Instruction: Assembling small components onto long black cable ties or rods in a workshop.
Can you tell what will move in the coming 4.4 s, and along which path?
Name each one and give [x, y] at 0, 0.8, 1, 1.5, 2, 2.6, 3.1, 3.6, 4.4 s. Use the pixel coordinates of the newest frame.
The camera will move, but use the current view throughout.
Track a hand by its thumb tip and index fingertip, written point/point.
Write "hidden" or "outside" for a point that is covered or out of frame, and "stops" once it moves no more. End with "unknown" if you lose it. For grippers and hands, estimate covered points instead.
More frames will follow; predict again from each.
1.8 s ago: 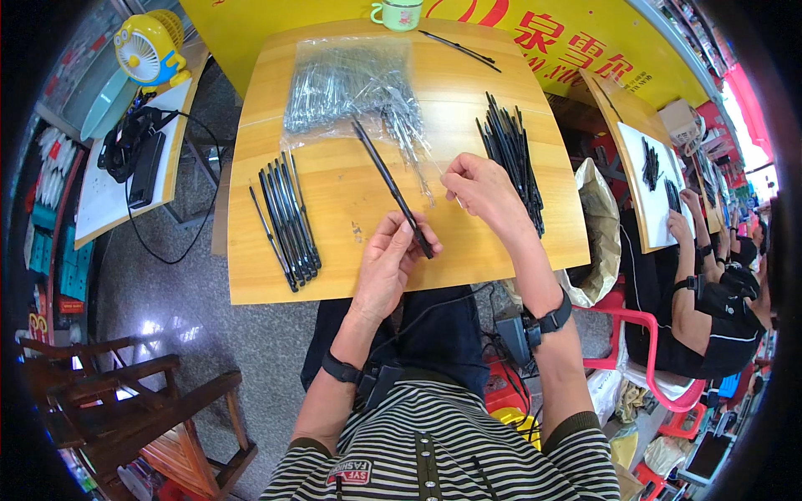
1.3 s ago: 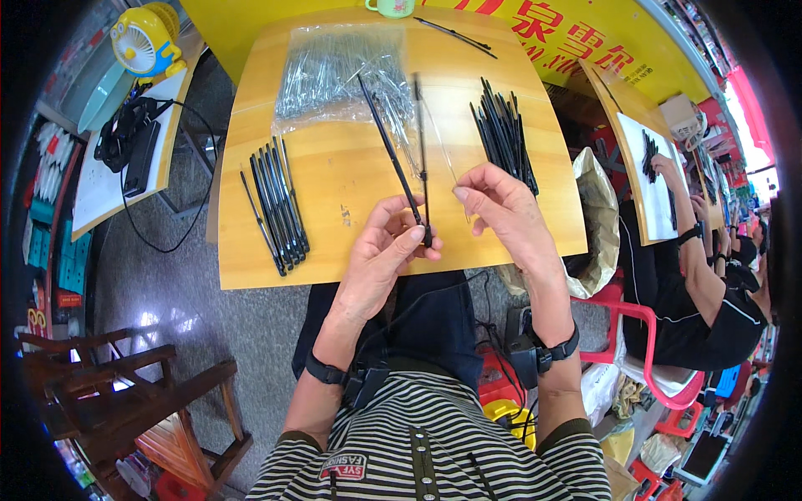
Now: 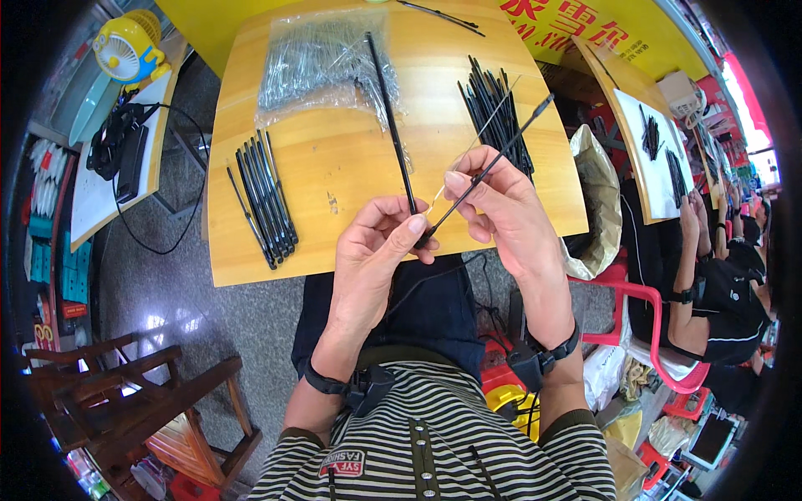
black hinged umbrella rib: [401, 157] [413, 161] [431, 162] [396, 177] [359, 172] [230, 187] hidden hidden hidden
black hinged umbrella rib: hidden hidden hidden hidden hidden hidden [513, 134] [482, 172] [377, 165]
thin silver hooked wire: [474, 143] [477, 169] [476, 163] [426, 167] hidden hidden hidden hidden hidden
left hand: [416, 220]/[418, 207] [423, 228]/[424, 225] [431, 225]/[434, 218] [403, 216]/[408, 209] [371, 210]/[372, 199] [236, 221]/[227, 205] [258, 211]/[249, 195] [470, 227]/[482, 217] [392, 196]/[405, 194]
right hand: [459, 179]/[454, 175] [484, 174]/[467, 158] [466, 186]/[450, 175] [420, 197]/[420, 190] [419, 187]/[427, 173] [514, 171]/[530, 164] [518, 177]/[523, 163] [498, 200]/[507, 178] [405, 152]/[421, 146]

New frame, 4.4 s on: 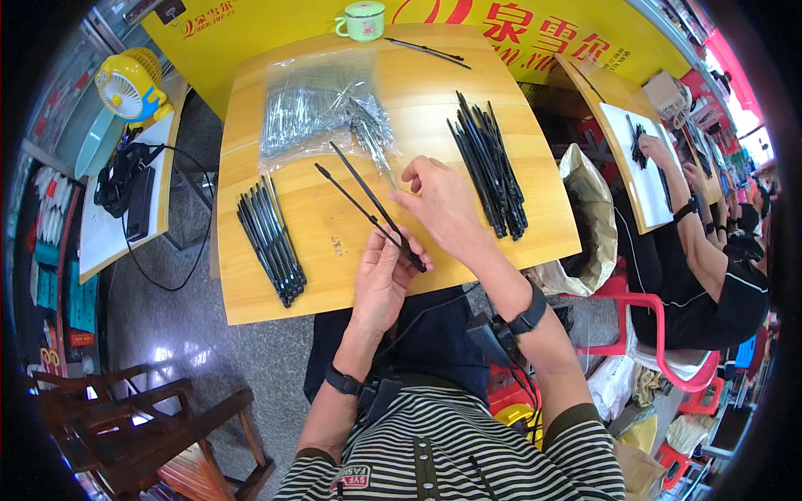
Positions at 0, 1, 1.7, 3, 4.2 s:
black hinged umbrella rib: [376, 207] hidden [389, 202] [388, 191] [396, 186]
thin silver hooked wire: hidden [398, 169] [397, 174] [450, 216] [460, 194]
right hand: [401, 192]/[415, 185] [409, 178]/[418, 179] [413, 180]/[421, 189] [461, 223]/[454, 226] [451, 220]/[447, 229]

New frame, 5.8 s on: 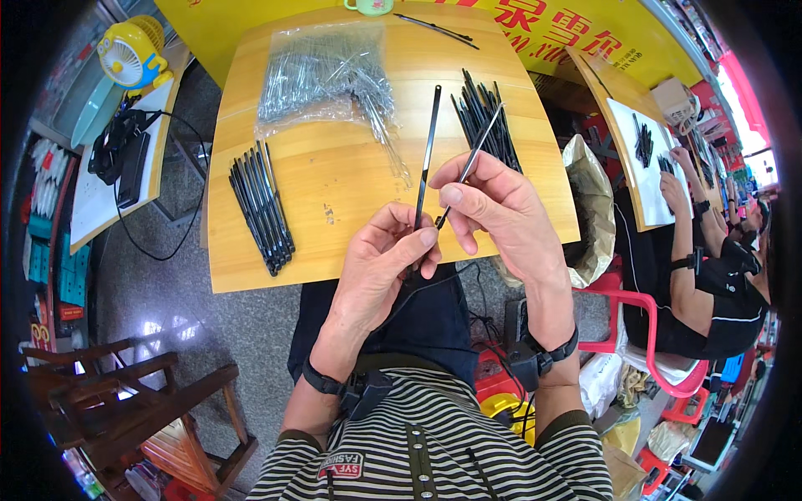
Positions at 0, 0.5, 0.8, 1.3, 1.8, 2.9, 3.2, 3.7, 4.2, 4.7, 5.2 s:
black hinged umbrella rib: [424, 179] [406, 185] [368, 193] [228, 191] hidden hidden hidden hidden hidden hidden hidden
black hinged umbrella rib: hidden hidden hidden hidden [471, 144] [395, 176] [366, 169] [369, 170] [370, 169] [395, 158] [395, 158]
thin silver hooked wire: [469, 168] [431, 180] [390, 182] hidden hidden hidden hidden hidden hidden hidden hidden
thin silver hooked wire: hidden hidden hidden hidden hidden hidden hidden [401, 148] [430, 179] [461, 155] [454, 159]
left hand: [428, 229]/[427, 225] [412, 226]/[414, 221] [374, 218]/[375, 208] [237, 228]/[229, 212] [259, 222]/[253, 206] [399, 212]/[407, 205] [380, 217]/[386, 210] [383, 216]/[388, 215] [400, 235]/[398, 211] [418, 241]/[418, 207] [418, 244]/[419, 209]
right hand: [455, 184]/[440, 184] [420, 209]/[426, 205] [415, 199]/[420, 195] [485, 187]/[499, 181] [489, 184]/[501, 185] [435, 216]/[437, 226] [392, 162]/[409, 161] [413, 152]/[418, 160] [439, 194]/[438, 195] [463, 179]/[457, 182] [453, 185]/[445, 192]

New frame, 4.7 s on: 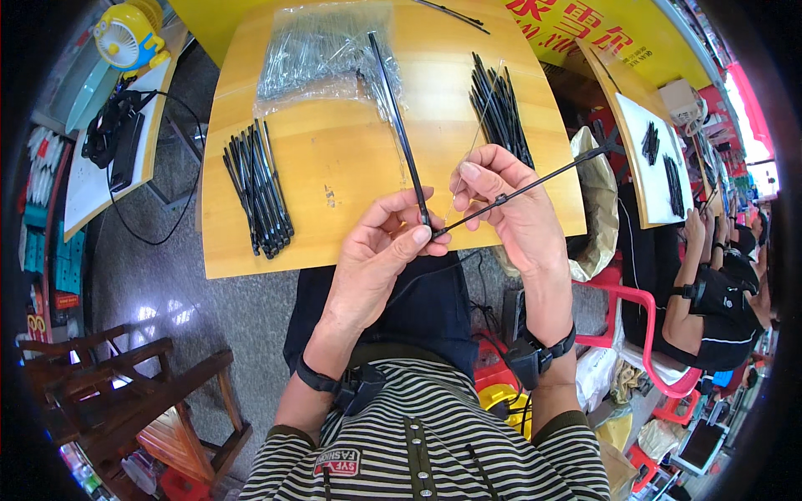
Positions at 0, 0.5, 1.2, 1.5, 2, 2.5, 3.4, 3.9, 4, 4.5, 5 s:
black hinged umbrella rib: [403, 140] [404, 140] [397, 138] [393, 138] [395, 139] [393, 147] [430, 167] [420, 171] [414, 171] [403, 175] [288, 170]
thin silver hooked wire: [474, 140] [467, 144] [462, 147] [453, 156] [470, 146] [477, 154] [488, 161] [464, 158] [454, 166] [439, 172] hidden
left hand: [425, 229]/[425, 192] [426, 232]/[427, 195] [428, 235]/[427, 196] [425, 232]/[419, 194] [413, 221]/[415, 202] [407, 217]/[412, 213] [435, 219]/[435, 217] [430, 216]/[433, 210] [427, 213]/[430, 209] [412, 215]/[416, 209] [294, 201]/[295, 198]
right hand: [475, 165]/[467, 168] [465, 171]/[455, 178] [462, 175]/[452, 176] [458, 178]/[448, 182] [459, 171]/[453, 177] [486, 192]/[468, 164] [473, 183]/[464, 177] [451, 191]/[447, 183] [446, 193]/[445, 189] [425, 194]/[431, 189] [485, 166]/[493, 153]

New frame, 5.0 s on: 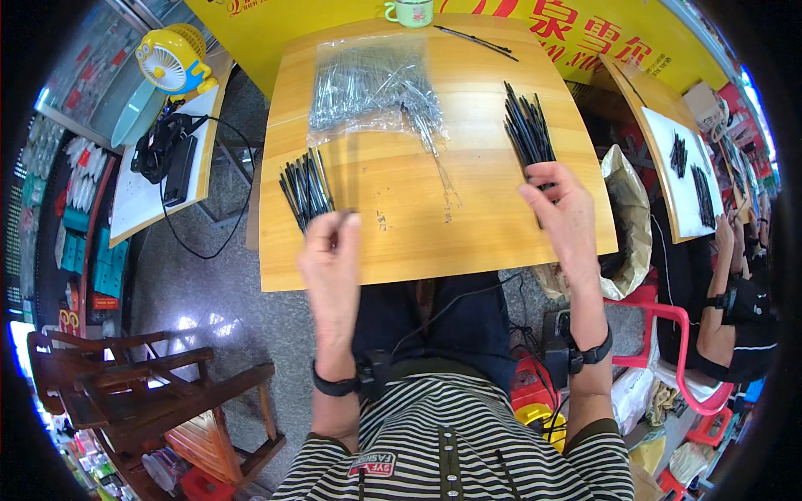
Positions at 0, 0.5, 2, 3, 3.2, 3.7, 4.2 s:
black hinged umbrella rib: [345, 194] [295, 211] hidden hidden hidden hidden hidden
black hinged umbrella rib: hidden hidden [498, 185] [427, 192] [429, 190] [435, 188] [420, 189]
thin silver hooked wire: hidden hidden hidden [452, 158] [452, 157] [452, 157] [492, 178]
left hand: [351, 222]/[351, 220] [308, 216]/[298, 214] [502, 238]/[514, 229] [443, 237]/[456, 233] [445, 239]/[457, 229] [448, 241]/[457, 227] [447, 244]/[441, 211]
right hand: [522, 191]/[530, 178] [545, 175]/[563, 172] [512, 254]/[520, 240] [469, 170]/[476, 173] [467, 170]/[475, 170] [459, 168]/[470, 168] [503, 206]/[503, 209]

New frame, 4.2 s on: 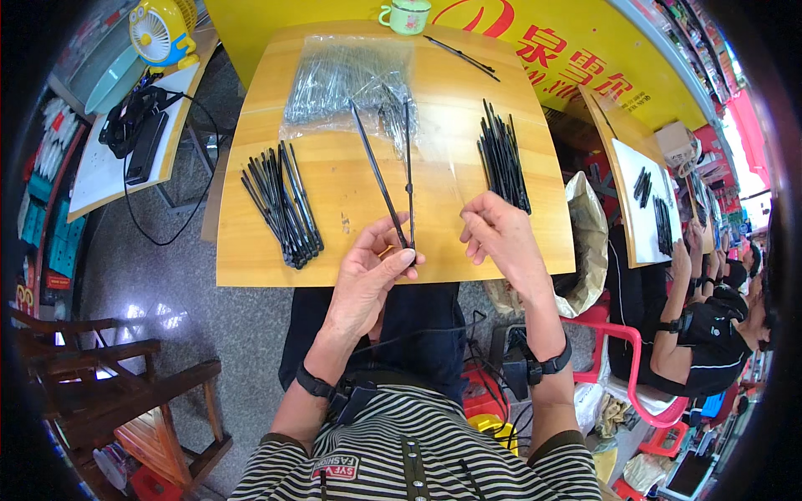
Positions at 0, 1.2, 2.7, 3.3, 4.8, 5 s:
black hinged umbrella rib: [387, 194] [400, 183] [409, 188] [424, 191] [316, 196] [250, 216]
thin silver hooked wire: [459, 190] [463, 210] [453, 193] [475, 184] hidden hidden
left hand: [410, 252]/[405, 218] [430, 267]/[426, 215] [422, 253]/[425, 247] [427, 258]/[426, 253] [310, 230]/[310, 228] [261, 229]/[261, 231]
right hand: [466, 218]/[466, 221] [471, 208]/[458, 212] [464, 208]/[448, 207] [479, 201]/[465, 191] [410, 213]/[421, 205] [423, 186]/[432, 180]

